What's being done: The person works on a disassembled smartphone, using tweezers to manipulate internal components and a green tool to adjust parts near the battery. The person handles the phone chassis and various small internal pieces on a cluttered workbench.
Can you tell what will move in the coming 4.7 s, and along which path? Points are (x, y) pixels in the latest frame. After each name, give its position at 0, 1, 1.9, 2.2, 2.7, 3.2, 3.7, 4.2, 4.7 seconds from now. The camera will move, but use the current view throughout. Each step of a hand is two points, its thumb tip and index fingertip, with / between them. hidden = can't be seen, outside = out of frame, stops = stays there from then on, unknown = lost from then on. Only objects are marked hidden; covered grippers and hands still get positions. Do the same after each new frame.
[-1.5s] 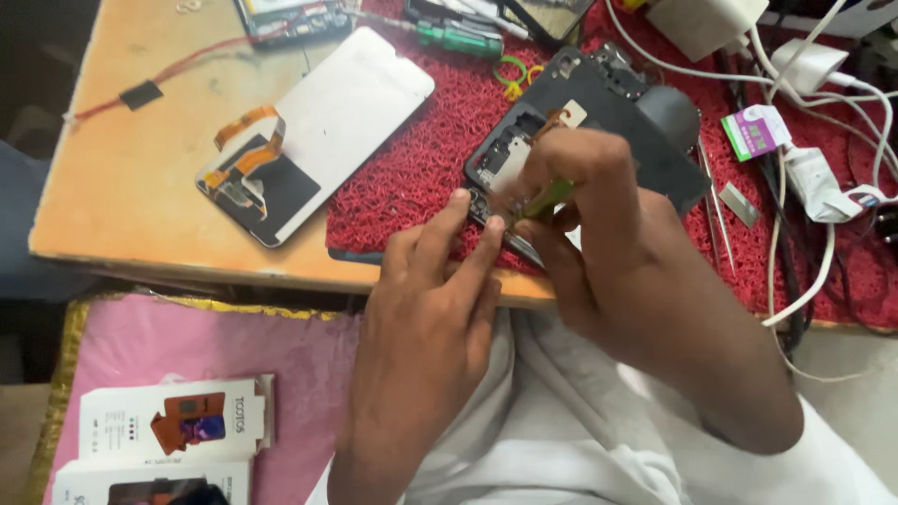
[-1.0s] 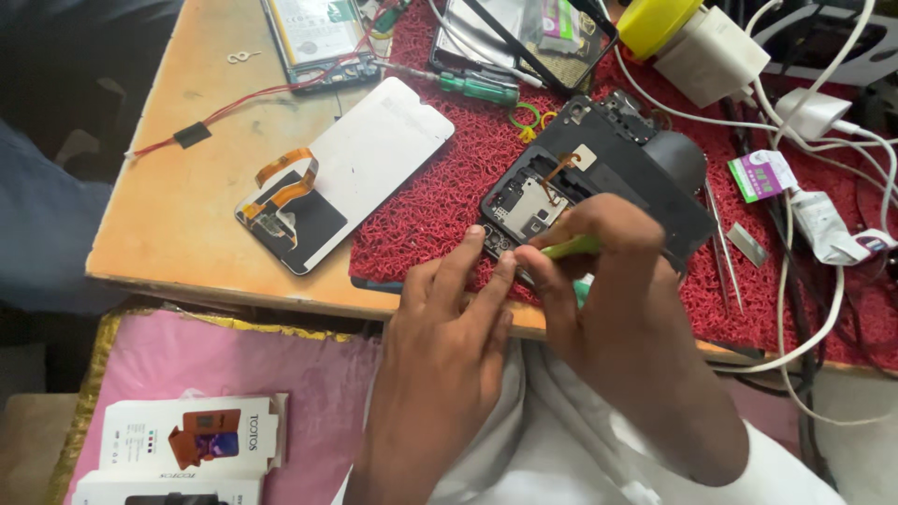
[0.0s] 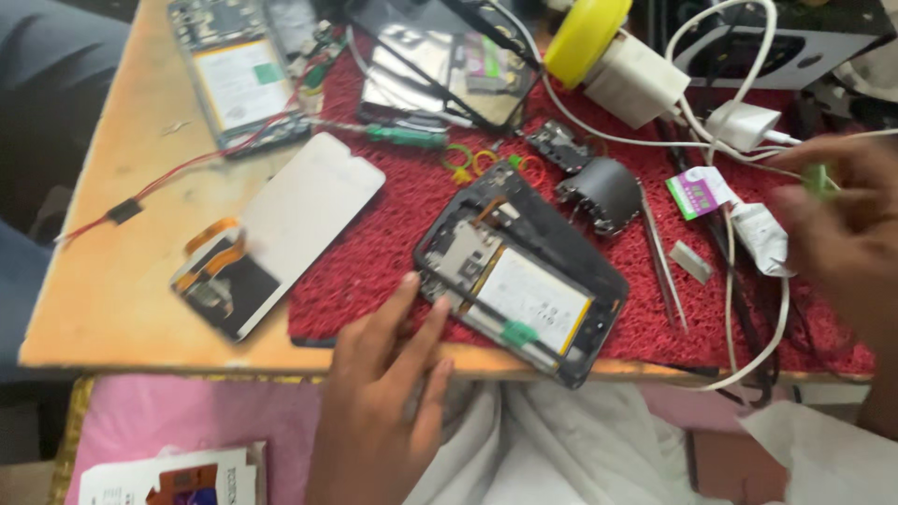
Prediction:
green screwdriver: (817, 182) (712, 197) stops
metal tweezers: (661, 260) (835, 227) (802, 215) (797, 216) (791, 217) (795, 210) (787, 220) (788, 204) (785, 197)
left hand: (446, 367)/(442, 302) (418, 382)/(416, 338) (327, 382)/(348, 384) (309, 399)/(325, 393) (318, 403)/(325, 388) (329, 379)/(368, 375) (327, 376)/(399, 397) (331, 376)/(400, 400) (329, 368)/(394, 377)
right hand: (779, 198)/(779, 170) (742, 256)/(754, 234) (744, 214)/(758, 209) (744, 210)/(758, 205) (732, 209)/(750, 202) (737, 206)/(743, 201) (732, 219)/(741, 213) (735, 204)/(750, 198) (742, 194)/(757, 193)

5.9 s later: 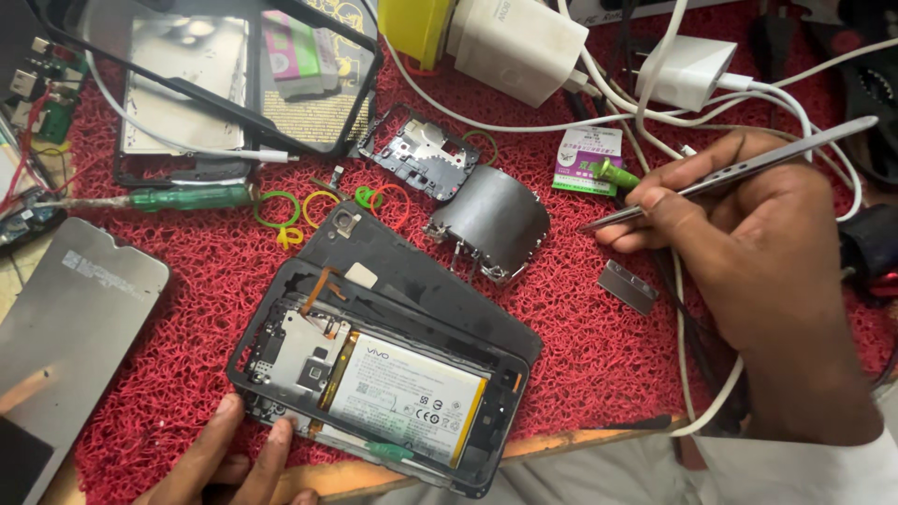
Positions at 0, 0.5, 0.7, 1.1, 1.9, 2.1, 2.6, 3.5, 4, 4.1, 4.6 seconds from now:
green screwdriver: (623, 178) (623, 178) (623, 178) (623, 178) hidden hidden hidden (643, 202) (809, 272) (751, 336) outside
metal tweezers: (732, 173) (732, 173) (730, 170) (731, 168) (550, 379) (537, 392) (583, 319) (653, 210) (653, 210) (653, 210) hidden
left hand: (231, 448)/(300, 453) (239, 441)/(292, 441) (286, 459)/(267, 417) (309, 478)/(288, 423) outside outside (152, 475)/(126, 459) (202, 439)/(188, 431) (185, 438)/(165, 430) (184, 443)/(161, 441) (217, 446)/(145, 403)
right hand: (657, 186)/(679, 182) (662, 184)/(676, 184) (665, 183)/(679, 182) (673, 182)/(683, 180) (578, 378)/(582, 360) (554, 393)/(558, 368) (517, 274)/(525, 241) (675, 226)/(684, 186) (734, 232)/(731, 206) (708, 274)/(702, 242) (224, 472)/(251, 343)

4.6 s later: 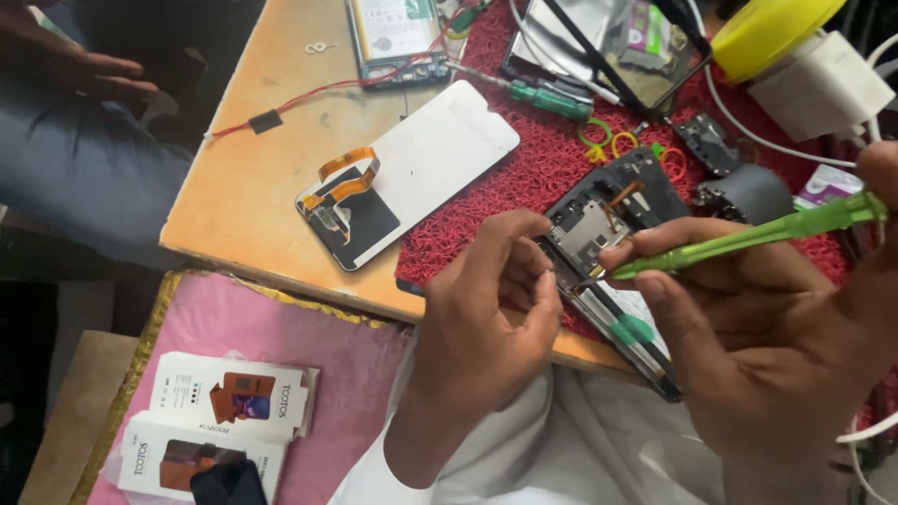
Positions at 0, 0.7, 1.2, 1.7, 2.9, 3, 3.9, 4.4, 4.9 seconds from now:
green screwdriver: (737, 241) (685, 239) (673, 243) (675, 233) (750, 336) (775, 341) hidden hidden hidden
opened smartphone chassis with battery: (631, 267) (631, 267) (631, 267) (641, 269) (680, 263) stops
left hand: (552, 280)/(540, 224) (548, 277)/(542, 223) (546, 278)/(543, 222) (545, 276)/(537, 214) (529, 314)/(534, 269) (531, 323)/(534, 280) (540, 321)/(531, 286) (524, 319)/(520, 289) (521, 320)/(518, 290)
right hand: (652, 270)/(771, 177) (608, 262)/(628, 229) (593, 268)/(615, 232) (599, 248)/(626, 222) (718, 323)/(717, 312) (749, 318)/(753, 302) unknown

